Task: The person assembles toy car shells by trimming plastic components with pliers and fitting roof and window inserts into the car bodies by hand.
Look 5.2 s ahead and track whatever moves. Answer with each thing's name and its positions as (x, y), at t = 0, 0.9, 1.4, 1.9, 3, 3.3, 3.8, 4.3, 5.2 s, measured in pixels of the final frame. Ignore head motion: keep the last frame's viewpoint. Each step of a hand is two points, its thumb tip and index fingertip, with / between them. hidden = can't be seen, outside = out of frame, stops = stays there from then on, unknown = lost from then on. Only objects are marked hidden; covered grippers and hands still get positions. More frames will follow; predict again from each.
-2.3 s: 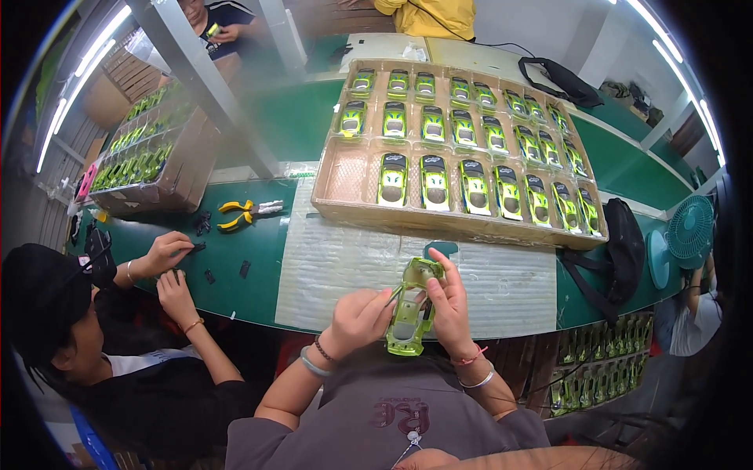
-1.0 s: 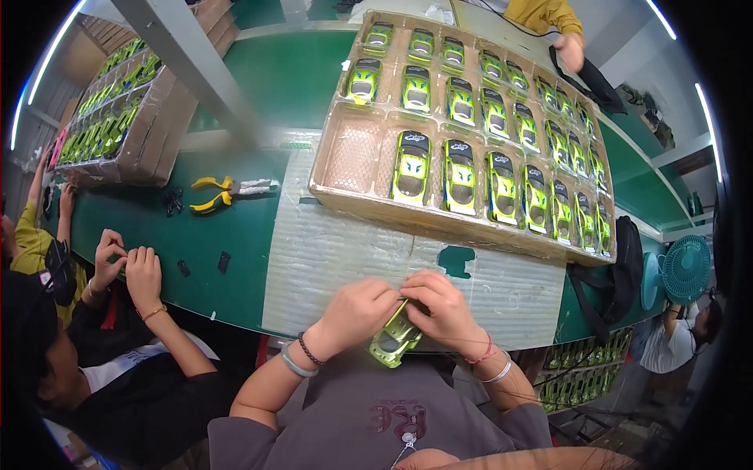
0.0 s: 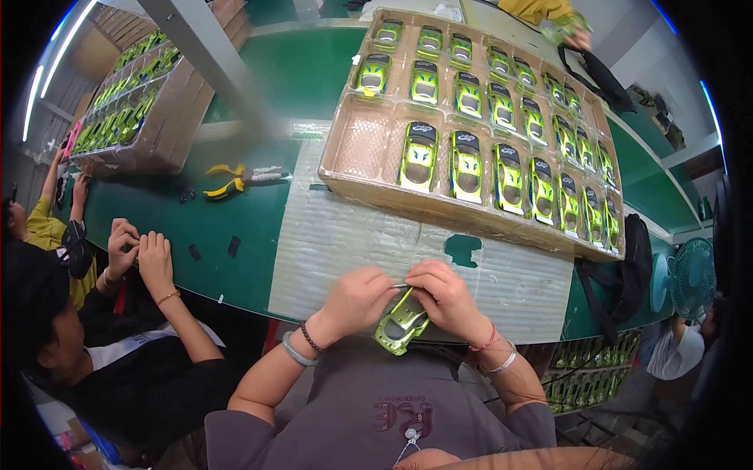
green toy car shell: (404, 320) (457, 283) (449, 279) (394, 280) (422, 316) (413, 316) (403, 324) (408, 330) (417, 324)
small black plastic insert: (400, 287) (420, 280) (416, 273) hidden (384, 307) (407, 277) (395, 297) (395, 302) hidden
left hand: (396, 293)/(392, 287) (412, 285)/(425, 276) (402, 273)/(407, 247) (383, 271)/(391, 230) (404, 299)/(403, 257) (397, 297)/(394, 267) (393, 303)/(398, 289) (396, 306)/(397, 296) (401, 309)/(399, 304)
right hand: (415, 293)/(410, 282) (435, 284)/(415, 286) (430, 281)/(416, 280) (412, 282)/(405, 265) (431, 306)/(429, 288) (407, 326)/(408, 321) (382, 348)/(367, 353) (385, 361)/(374, 354) (389, 360)/(377, 357)

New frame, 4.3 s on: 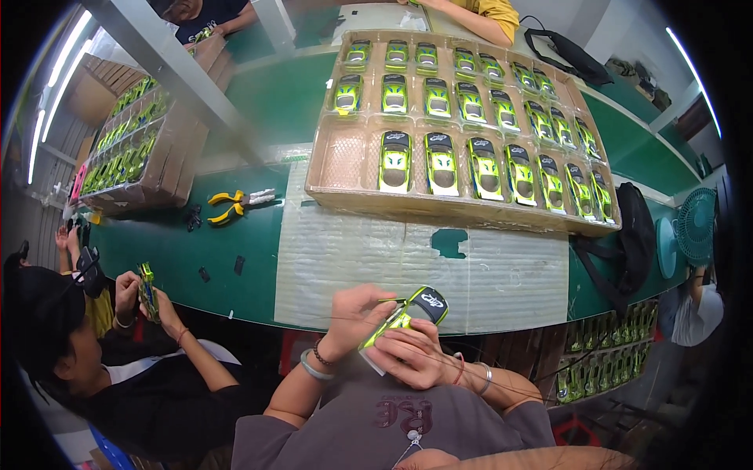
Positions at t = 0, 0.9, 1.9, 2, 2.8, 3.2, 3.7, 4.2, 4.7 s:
green toy car shell: (404, 324) (413, 319) (408, 277) (403, 281) (400, 277) (402, 277) (344, 214) (341, 156) (345, 153)
green toy car shell: (394, 161) (394, 161) (394, 161) (394, 161) (394, 161) (394, 161) (394, 161) (387, 160) (403, 133)
left hand: (392, 304)/(392, 296) (398, 308)/(394, 303) (390, 311)/(394, 302) (388, 314)/(391, 305) (386, 316)/(388, 307) (387, 303)/(397, 282) (348, 247)/(334, 245) (358, 143)/(355, 145) (361, 204)/(343, 178)
right hand: (385, 357)/(371, 349) (391, 357)/(378, 354) (409, 307)/(412, 290) (406, 320)/(404, 307) (405, 317)/(399, 307) (409, 314)/(418, 266) (433, 257)/(439, 220) (373, 159)/(393, 154) (411, 134)/(404, 116)

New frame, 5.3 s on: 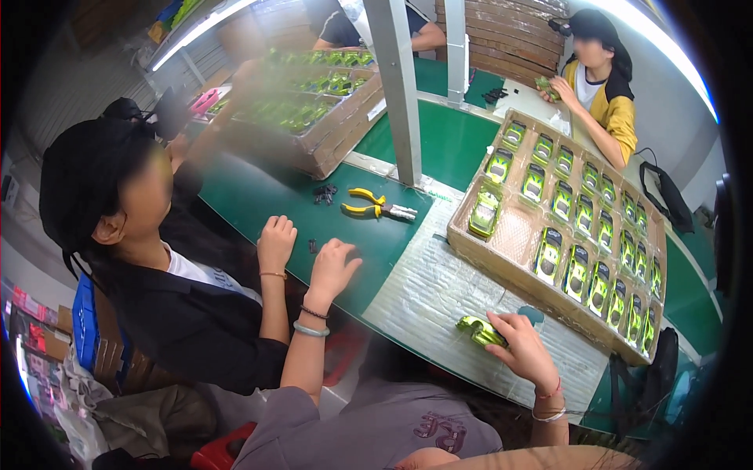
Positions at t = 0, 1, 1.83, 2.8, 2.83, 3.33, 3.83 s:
green toy car shell: (485, 333) (482, 335) (499, 339) (505, 320) (504, 322) (489, 339) (487, 328)
small black plastic insert: hidden (444, 288) (457, 297) (453, 297) (451, 296) (476, 349) hidden
left hand: (357, 261)/(352, 249) (434, 278)/(453, 276) (450, 289)/(464, 283) (444, 295)/(452, 285) (444, 295)/(451, 285) (459, 348)/(466, 342) (476, 344)/(485, 337)
right hand: (489, 352)/(490, 318) (474, 332)/(478, 313) (467, 313)/(474, 299) (533, 324)/(533, 293) (534, 328)/(534, 299) (514, 351)/(518, 335) (506, 346)/(511, 330)

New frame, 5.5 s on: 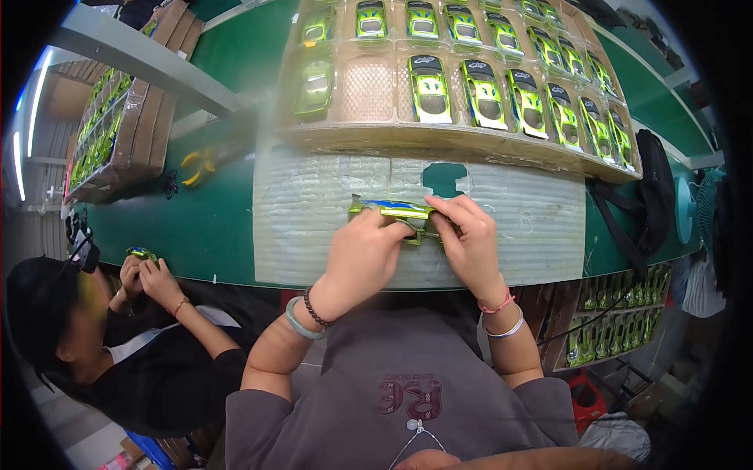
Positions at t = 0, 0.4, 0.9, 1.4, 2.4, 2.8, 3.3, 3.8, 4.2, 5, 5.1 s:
green toy car shell: (394, 217) (394, 217) (395, 216) (394, 219) (405, 221) (408, 222) (407, 220) (406, 215) (409, 225) (405, 247) (406, 245)
left hand: (395, 238)/(411, 232) (399, 239)/(409, 232) (400, 247)/(409, 233) (402, 252)/(407, 235) (401, 258)/(403, 246) (405, 261)/(410, 248) (404, 259)/(408, 247) (406, 252)/(410, 240) (387, 234)/(389, 226) (392, 225)/(394, 210) (394, 224)/(394, 211)
right hand: (436, 218)/(428, 198) (436, 216)/(429, 198) (434, 215)/(429, 199) (433, 218)/(428, 204) (442, 217)/(437, 203) (446, 220)/(441, 206) (443, 218)/(441, 204) (441, 217)/(438, 203) (427, 248)/(448, 191) (425, 216)/(416, 203) (424, 214)/(415, 202)

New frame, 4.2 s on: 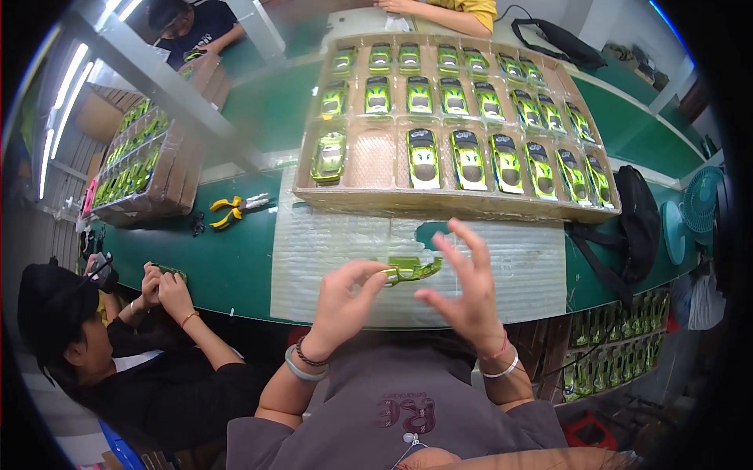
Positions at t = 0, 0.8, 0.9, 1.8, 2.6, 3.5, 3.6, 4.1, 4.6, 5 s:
green toy car shell: (402, 270) (400, 291) (401, 290) (379, 262) (385, 266) (372, 281) (372, 281) (382, 275) (397, 271) (399, 270)
small black plastic insert: hidden hidden hidden hidden hidden (375, 252) (375, 256) (384, 238) hidden hidden
left hand: (384, 279)/(386, 272) (390, 273)/(392, 261) (391, 272)/(392, 261) (389, 259)/(395, 249) (211, 220)/(206, 229) (372, 241)/(368, 254) (376, 243)/(371, 257) (356, 286)/(357, 266) (362, 278)/(364, 262) (363, 278)/(365, 260)
right hand: (417, 289)/(432, 241) (418, 265)/(411, 255) (417, 264)/(410, 254) (428, 247)/(413, 225) (395, 271)/(397, 252) (386, 258)/(378, 235) (386, 256)/(377, 239) (398, 255)/(391, 238) (408, 294)/(401, 287) (407, 290)/(403, 286)

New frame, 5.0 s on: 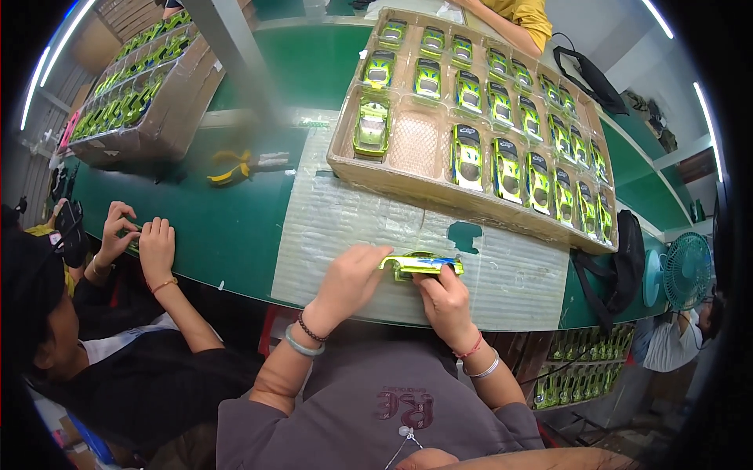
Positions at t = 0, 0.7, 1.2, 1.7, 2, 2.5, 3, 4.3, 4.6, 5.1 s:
green toy car shell: (420, 264) (421, 264) (414, 253) (413, 255) (412, 254) (411, 248) (415, 240) (413, 262) stops
left hand: (382, 267)/(390, 249) (382, 277)/(388, 260) (394, 279)/(398, 267) (395, 284)/(400, 271) (396, 283)/(401, 269) (397, 275)/(402, 264) (406, 271)/(410, 255) (400, 291)/(408, 281) (401, 292)/(409, 285) (399, 297)/(411, 290)
right hand: (421, 285)/(419, 280) (422, 286)/(412, 278) (420, 277)/(416, 264) (421, 284)/(418, 274) (419, 285)/(415, 273) (419, 277)/(413, 264) (432, 270)/(429, 256) (414, 295)/(417, 287) stops

